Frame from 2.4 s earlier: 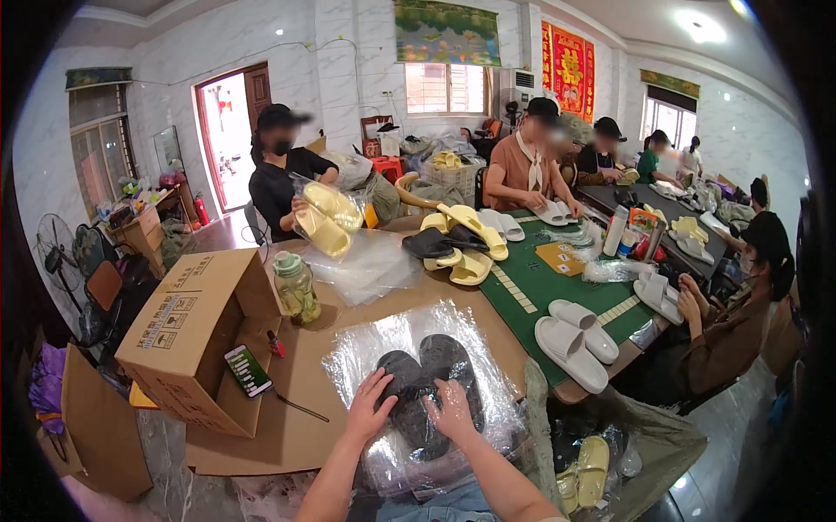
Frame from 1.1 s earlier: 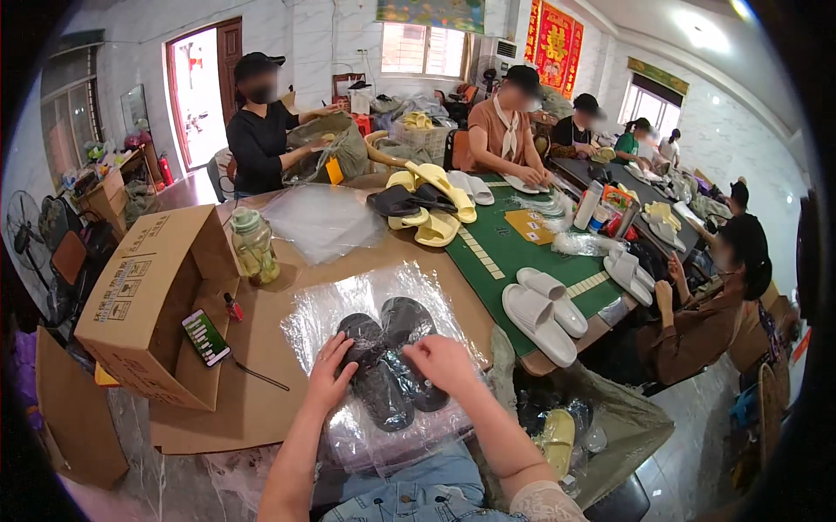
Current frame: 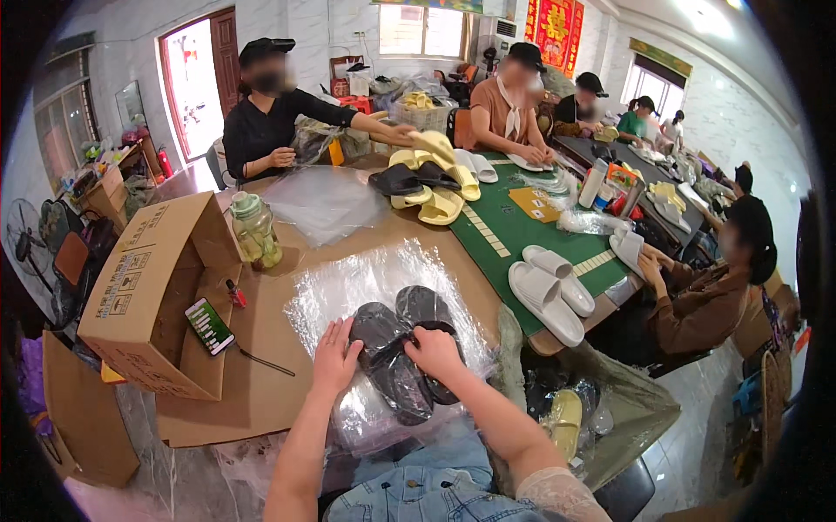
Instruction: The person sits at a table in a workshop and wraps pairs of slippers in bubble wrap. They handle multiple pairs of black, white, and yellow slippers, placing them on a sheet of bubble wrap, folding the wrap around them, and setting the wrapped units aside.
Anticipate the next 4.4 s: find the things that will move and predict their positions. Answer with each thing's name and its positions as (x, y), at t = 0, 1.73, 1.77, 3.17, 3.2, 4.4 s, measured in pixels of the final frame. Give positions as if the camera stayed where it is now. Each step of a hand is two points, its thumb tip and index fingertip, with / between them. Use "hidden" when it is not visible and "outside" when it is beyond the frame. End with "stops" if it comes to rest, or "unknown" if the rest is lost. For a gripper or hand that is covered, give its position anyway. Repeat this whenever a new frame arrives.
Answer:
pair of black slippers: (408, 350) hidden hidden (572, 406) stops
pair of white slippers: (550, 292) (544, 319) (545, 319) (401, 355) (399, 351) (392, 328)
clear plastic bag: (402, 355) hidden hidden (572, 411) stops
left hand: (359, 342)/(349, 318) (410, 397)/(407, 360) (413, 402)/(410, 362) (429, 389)/(437, 364) (429, 391)/(437, 366) (356, 346)/(354, 323)
right hand: (405, 343)/(420, 343) (552, 316)/(558, 314) (552, 317)/(558, 315) (411, 361)/(414, 352) (406, 353)/(410, 345) (399, 353)/(408, 332)

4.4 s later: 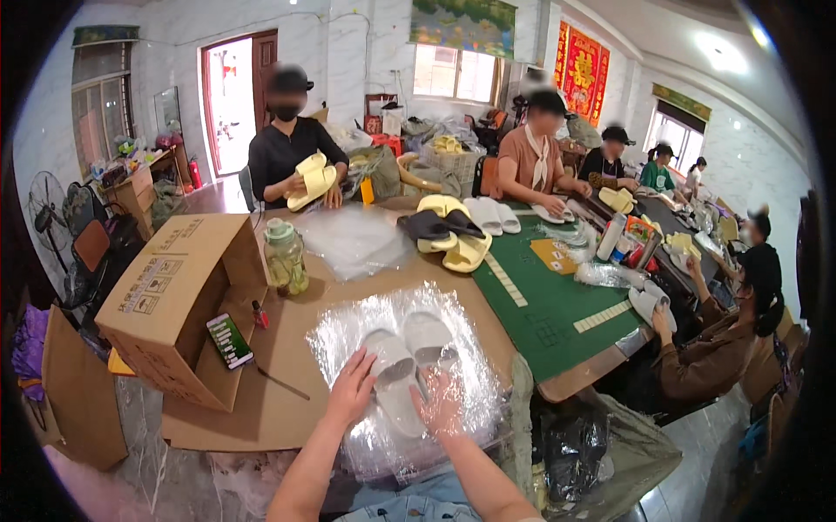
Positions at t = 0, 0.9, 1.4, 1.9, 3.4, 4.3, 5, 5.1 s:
pair of white slippers: (411, 368) (416, 371) (416, 372) (415, 371) (550, 452) (561, 434) stops
pair of white slippers: (649, 305) (649, 305) (649, 305) (649, 305) (649, 305) (558, 342) (553, 394) (533, 409)
clear plastic bag: (408, 372) (410, 376) (409, 376) (410, 375) (553, 461) (572, 443) stops
left hand: (374, 382)/(373, 360) (369, 378)/(371, 360) (369, 379)/(369, 359) (371, 378)/(370, 358) (371, 383)/(359, 359) (368, 384)/(361, 365) (410, 407)/(415, 392) (407, 401)/(414, 388)
right hand: (413, 393)/(424, 374) (413, 391)/(423, 373) (410, 390)/(422, 372) (413, 400)/(416, 387) (560, 455)/(559, 451) (559, 344)/(564, 335) (572, 393)/(569, 384) (553, 412)/(547, 397)

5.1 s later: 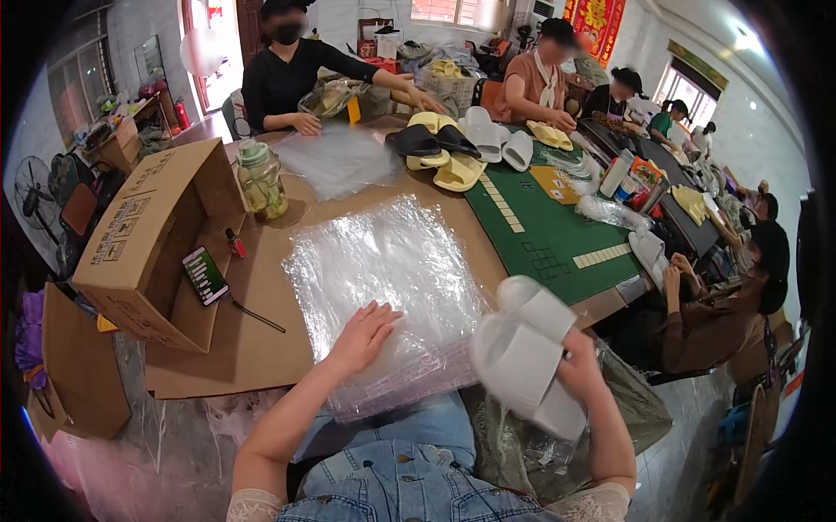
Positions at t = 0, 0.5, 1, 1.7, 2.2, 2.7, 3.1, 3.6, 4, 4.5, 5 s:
pair of white slippers: (529, 355) (463, 380) (398, 315) (395, 301) (396, 310) (396, 310) (396, 310) (396, 310) (396, 310) (385, 309) (383, 305)
clear plastic bag: (385, 295) (384, 289) (387, 301) (391, 300) (397, 305) (397, 317) (391, 312) (383, 306) stops
left hand: (391, 329)/(399, 314) (402, 336)/(415, 317) (402, 343)/(420, 323) (348, 322)/(329, 292) (336, 332)/(314, 305) (333, 334)/(310, 307) (326, 330)/(306, 304) (326, 328)/(305, 303) (354, 298)/(341, 270) (354, 302)/(346, 276) (352, 300)/(347, 277)
right hand: (549, 353)/(543, 336) (461, 373)/(466, 362) (406, 316)/(408, 306) (398, 309)/(407, 283) (487, 288)/(491, 281) (485, 323)/(492, 324) (456, 299)/(460, 300) (462, 285)/(470, 275) (415, 412)/(421, 406) (378, 315)/(398, 309) (377, 294)/(396, 295)

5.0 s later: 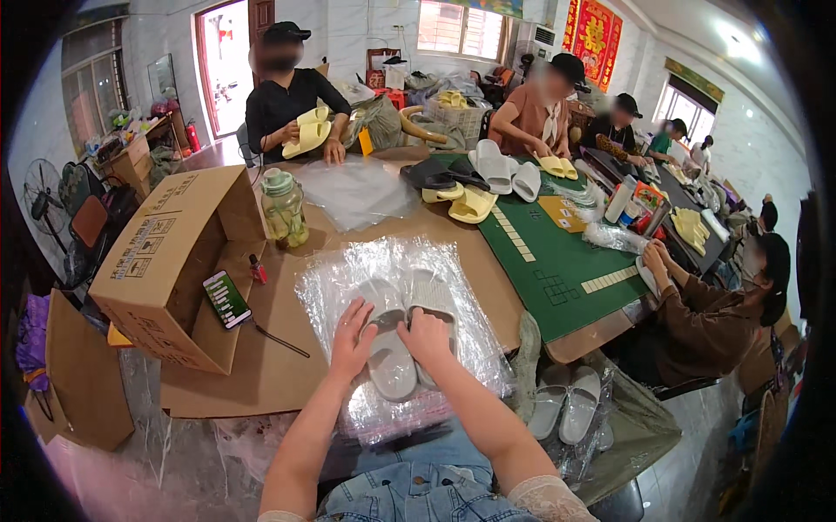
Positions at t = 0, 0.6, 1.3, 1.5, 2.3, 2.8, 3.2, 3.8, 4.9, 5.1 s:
pair of white slippers: (406, 333) (423, 336) (420, 333) (421, 332) (422, 332) (422, 332) (422, 332) (422, 333) (422, 334) (433, 352)
clear plastic bag: (402, 334) (416, 338) (413, 335) (414, 334) (415, 334) (415, 334) (415, 334) (415, 335) (416, 336) (429, 356)
left hand: (374, 328)/(369, 306) (374, 325)/(356, 303) stops
right hand: (397, 323)/(415, 324) (415, 330)/(435, 327) (417, 327)/(436, 329) (417, 328)/(435, 329) (417, 328)/(435, 331) (417, 329)/(435, 330) (418, 329)/(435, 331) (418, 329)/(435, 330) (418, 329)/(431, 329) (437, 350)/(446, 349)

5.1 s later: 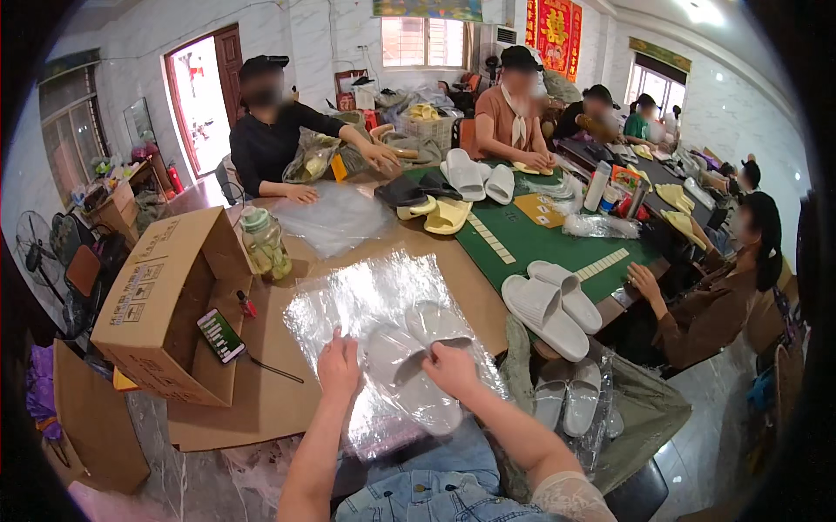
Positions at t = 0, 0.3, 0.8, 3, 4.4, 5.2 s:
pair of white slippers: (421, 364) (518, 417) (569, 401) hidden hidden hidden
pair of white slippers: (550, 308) (550, 308) (550, 308) (532, 368) (479, 415) (492, 411)
clear plastic bag: (421, 368) (518, 420) (571, 410) hidden hidden hidden
right hand: (427, 361)/(437, 360) (528, 415)/(536, 411) (571, 391)/(577, 389) (546, 356)/(544, 341) (492, 417)/(491, 405) (502, 408)/(506, 398)

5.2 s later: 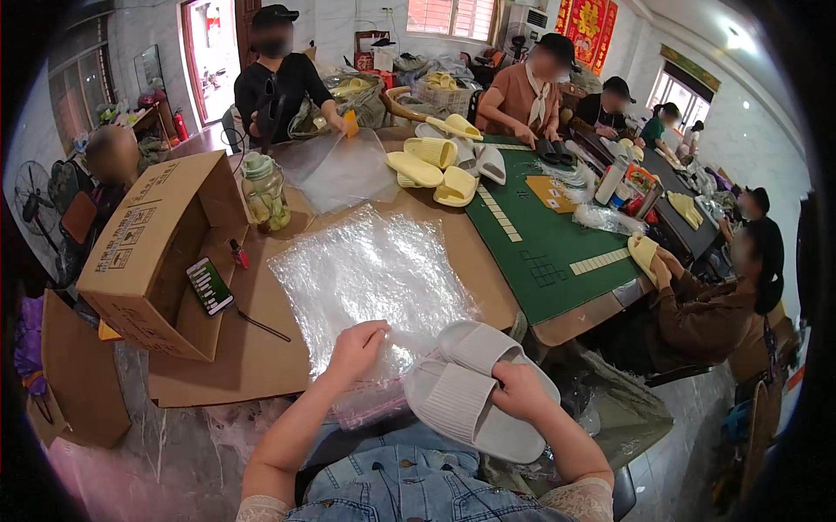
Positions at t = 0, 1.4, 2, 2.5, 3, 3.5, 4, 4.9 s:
pair of white slippers: (481, 391) (385, 313) (386, 310) (388, 313) (385, 315) (381, 316) (386, 312) (389, 309)
left hand: (380, 335)/(386, 330) (384, 372)/(391, 360) (362, 338)/(361, 326) (197, 264)/(187, 257) (153, 310)/(146, 315) (154, 304)/(150, 311) (223, 256)/(225, 253) outside
right hand: (491, 390)/(495, 380) (384, 311)/(394, 295) (386, 320)/(399, 301) (387, 328)/(400, 305) (388, 339)/(399, 314) (382, 337)/(395, 312) (386, 323)/(398, 303) (390, 322)/(398, 300)

